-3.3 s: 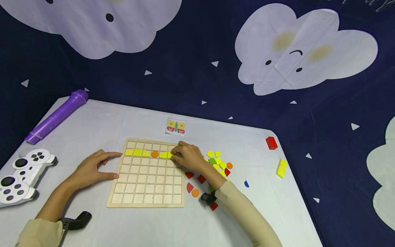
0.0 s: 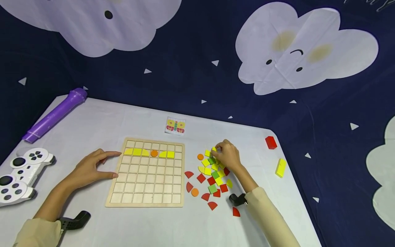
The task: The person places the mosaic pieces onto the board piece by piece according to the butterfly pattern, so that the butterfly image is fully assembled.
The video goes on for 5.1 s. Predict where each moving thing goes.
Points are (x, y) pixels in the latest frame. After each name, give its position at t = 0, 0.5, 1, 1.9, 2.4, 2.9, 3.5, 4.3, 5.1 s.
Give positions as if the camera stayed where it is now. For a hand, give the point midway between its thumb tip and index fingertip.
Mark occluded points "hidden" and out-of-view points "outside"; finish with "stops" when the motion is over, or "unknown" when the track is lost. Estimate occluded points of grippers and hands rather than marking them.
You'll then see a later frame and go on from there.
yellow quarter-circle tile: (214, 150) (198, 150) (181, 154) stops
yellow square tile: (208, 153) (208, 153) (208, 153) (208, 153) (208, 153) (208, 153) (204, 153) (162, 154) (132, 160)
right hand: (214, 151) (198, 152) (181, 155) (179, 156) (199, 150) (210, 153) (204, 154) (164, 156) (135, 162)

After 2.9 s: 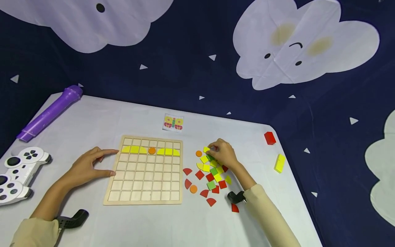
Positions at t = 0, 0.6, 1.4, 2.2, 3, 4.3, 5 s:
yellow square tile: (207, 150) (202, 149) (160, 152) (129, 158) (122, 157) stops
right hand: (208, 150) (203, 151) (162, 154) (132, 160) (125, 157) (195, 148) (199, 155)

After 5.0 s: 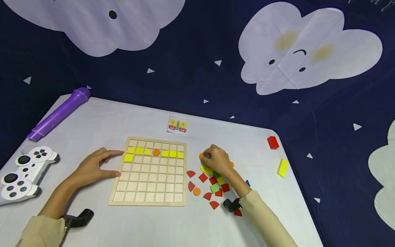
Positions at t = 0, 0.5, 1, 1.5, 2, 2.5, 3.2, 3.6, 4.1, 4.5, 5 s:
orange round tile: (202, 156) (192, 153) (175, 156) (150, 160) (139, 159) stops
right hand: (203, 157) (193, 154) (175, 157) (151, 161) (140, 160) (137, 159) (141, 159) (151, 159) (183, 154) (205, 160) (217, 164)

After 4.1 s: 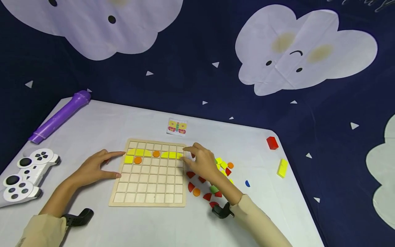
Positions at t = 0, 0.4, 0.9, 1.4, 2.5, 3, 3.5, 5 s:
yellow square tile: (207, 163) (207, 163) (207, 163) (207, 163) (202, 158) (176, 158) (154, 162) (147, 161)
right hand: (182, 155) (204, 161) (216, 165) (210, 163) (205, 160) (179, 160) (158, 163) (169, 160)

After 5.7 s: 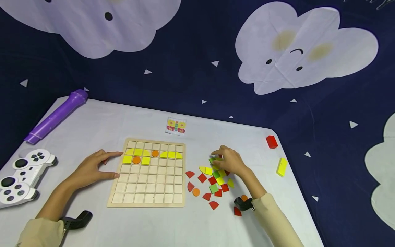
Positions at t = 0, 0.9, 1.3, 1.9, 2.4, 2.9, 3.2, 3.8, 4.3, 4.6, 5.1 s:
green square tile: (212, 161) (212, 158) (205, 156) (181, 157) (160, 161) (155, 161) stops
right hand: (212, 159) (212, 160) (207, 158) (182, 160) (162, 162) (156, 161) (155, 162) (170, 161) (198, 167) (202, 169) (203, 170)

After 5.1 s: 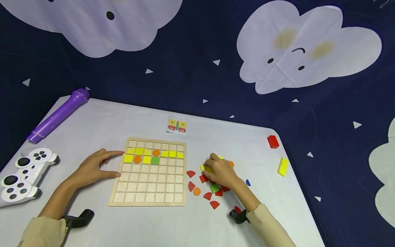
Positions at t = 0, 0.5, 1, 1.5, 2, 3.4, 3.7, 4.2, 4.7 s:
yellow square tile: (209, 169) (209, 170) (208, 170) (208, 169) (196, 166) (163, 160) stops
right hand: (204, 170) (206, 170) (209, 172) (210, 172) (197, 168) (165, 163) (165, 162) (182, 162) (215, 162)

